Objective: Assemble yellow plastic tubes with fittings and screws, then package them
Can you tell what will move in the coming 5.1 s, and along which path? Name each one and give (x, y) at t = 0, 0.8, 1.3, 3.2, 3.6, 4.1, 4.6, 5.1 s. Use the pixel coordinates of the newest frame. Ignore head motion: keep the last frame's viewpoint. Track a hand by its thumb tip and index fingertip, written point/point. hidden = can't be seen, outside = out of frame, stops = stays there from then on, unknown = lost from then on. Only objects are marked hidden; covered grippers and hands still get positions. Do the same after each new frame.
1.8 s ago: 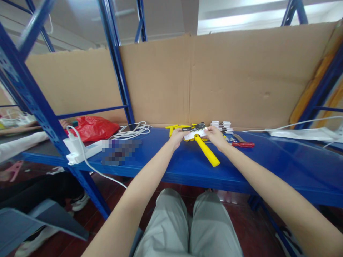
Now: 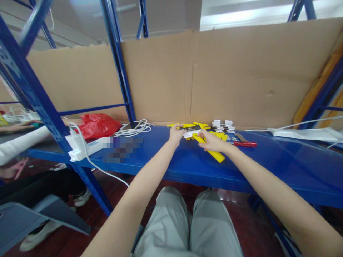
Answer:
yellow scraper with black-and-white card sleeve: (202, 141) (202, 140) (208, 138) hidden (320, 151) stops
yellow T-shaped scraper handle: hidden hidden hidden (212, 132) (212, 132) (212, 132) (210, 131) (204, 131)
left hand: (187, 131)/(183, 125) (188, 132)/(187, 128) (186, 124)/(186, 127) (186, 131)/(187, 129) (186, 133)/(188, 132) (187, 140)/(189, 137) (187, 140)/(188, 136) (187, 136)/(188, 131)
right hand: (199, 143)/(197, 138) (200, 141)/(191, 139) (204, 138)/(196, 135) unknown

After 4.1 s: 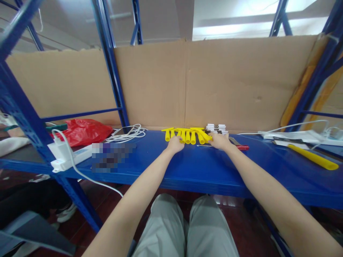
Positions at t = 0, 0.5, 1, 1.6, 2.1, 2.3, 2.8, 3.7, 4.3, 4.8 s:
yellow T-shaped scraper handle: (205, 136) (204, 136) (199, 135) (193, 140) (189, 146) (188, 147) (190, 144) (190, 145) (185, 146) (184, 147)
red-handled screwdriver: (239, 148) (239, 148) (239, 148) (239, 148) (239, 148) (239, 148) (239, 148) (239, 148) (239, 148) (229, 148)
left hand: (182, 145)/(184, 141) (182, 144)/(183, 141) (182, 141)/(183, 136) (185, 149)/(191, 135) (186, 146)/(192, 141) (191, 144)/(194, 142) (190, 148)/(195, 141) (190, 146)/(197, 137) (193, 147)/(196, 142) (192, 147)/(195, 142)
right hand: (210, 140)/(208, 138) (205, 139)/(203, 136) (200, 137)/(199, 133) (192, 145)/(192, 138) (190, 150)/(191, 149) (192, 150)/(190, 149) (208, 136)/(206, 137) (204, 139)/(204, 141) (217, 134)/(216, 138) (225, 145)/(225, 146)

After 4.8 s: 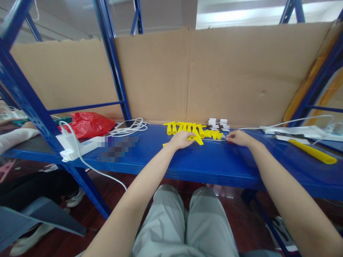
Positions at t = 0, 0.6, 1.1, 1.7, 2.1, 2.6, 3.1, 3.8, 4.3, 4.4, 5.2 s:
metal scraper blade: hidden hidden hidden hidden hidden hidden hidden hidden (235, 136) (235, 136) (196, 132)
red-handled screwdriver: (229, 141) (236, 142) (240, 143) stops
right hand: (226, 139)/(226, 140) (240, 141)/(238, 143) (236, 135)/(241, 137) (231, 131)/(241, 136) (231, 131)/(241, 136) (231, 131)/(240, 136) (231, 131)/(240, 136) (231, 132)/(239, 136) (233, 134)/(241, 136) (234, 136)/(241, 136) (202, 136)/(205, 138)

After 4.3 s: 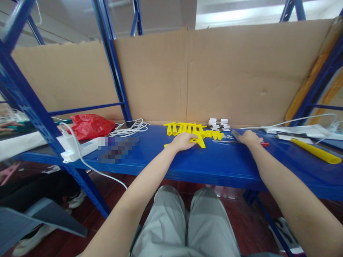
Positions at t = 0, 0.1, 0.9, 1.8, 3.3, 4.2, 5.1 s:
metal scraper blade: (236, 136) (236, 136) (196, 133) (201, 135) (204, 140) stops
yellow plastic clamp plate: hidden hidden hidden hidden (222, 135) (223, 132) (214, 133)
right hand: (233, 134)/(242, 136) (234, 136)/(242, 136) (202, 136)/(205, 139) (202, 144)/(207, 145) (220, 136)/(221, 137) (225, 131)/(227, 131) (215, 130)/(213, 129)

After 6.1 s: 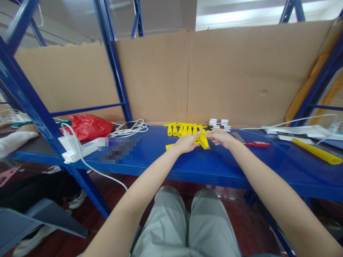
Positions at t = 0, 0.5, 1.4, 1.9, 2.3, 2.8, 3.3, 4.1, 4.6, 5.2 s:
left hand: (198, 144)/(202, 131) (198, 145)/(202, 132) (198, 142)/(202, 136) (197, 142)/(203, 137) (196, 142)/(203, 137) (195, 142)/(204, 137) (196, 141)/(203, 136) (197, 143)/(204, 137) (199, 144)/(205, 139) (201, 146)/(206, 142)
right hand: (203, 136)/(208, 136) (202, 137)/(207, 138) (201, 139)/(205, 138) (202, 139)/(205, 138) (203, 138)/(206, 138) (202, 137)/(205, 139) (209, 134)/(210, 136) (229, 138)/(224, 139) (225, 138)/(224, 139) (219, 134)/(218, 136)

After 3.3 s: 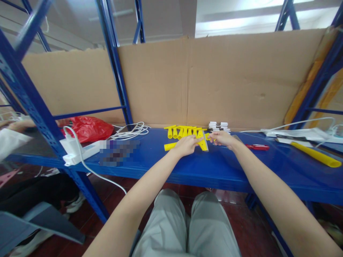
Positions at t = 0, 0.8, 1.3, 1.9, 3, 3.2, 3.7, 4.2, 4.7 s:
metal scraper blade: (206, 142) (207, 143) (208, 144) (210, 147) (211, 149) (211, 149) (212, 149) (212, 148) (208, 142)
yellow plastic clamp plate: (203, 143) (204, 145) (205, 146) (207, 147) (208, 149) (208, 149) (209, 149) (208, 148) (205, 143)
left hand: (196, 144)/(203, 139) (198, 145)/(204, 140) (199, 147)/(205, 142) (201, 148)/(206, 144) (201, 149)/(206, 146) (202, 149)/(207, 145) (202, 148)/(208, 145) (202, 148)/(207, 145) (198, 144)/(204, 137)
right hand: (209, 137)/(210, 139) (229, 141)/(224, 141) (225, 141)/(224, 141) (219, 137)/(218, 138) (207, 141)/(209, 142) (207, 141)/(207, 139) (207, 140)/(206, 135) (205, 140)/(205, 135) (204, 144)/(202, 141)

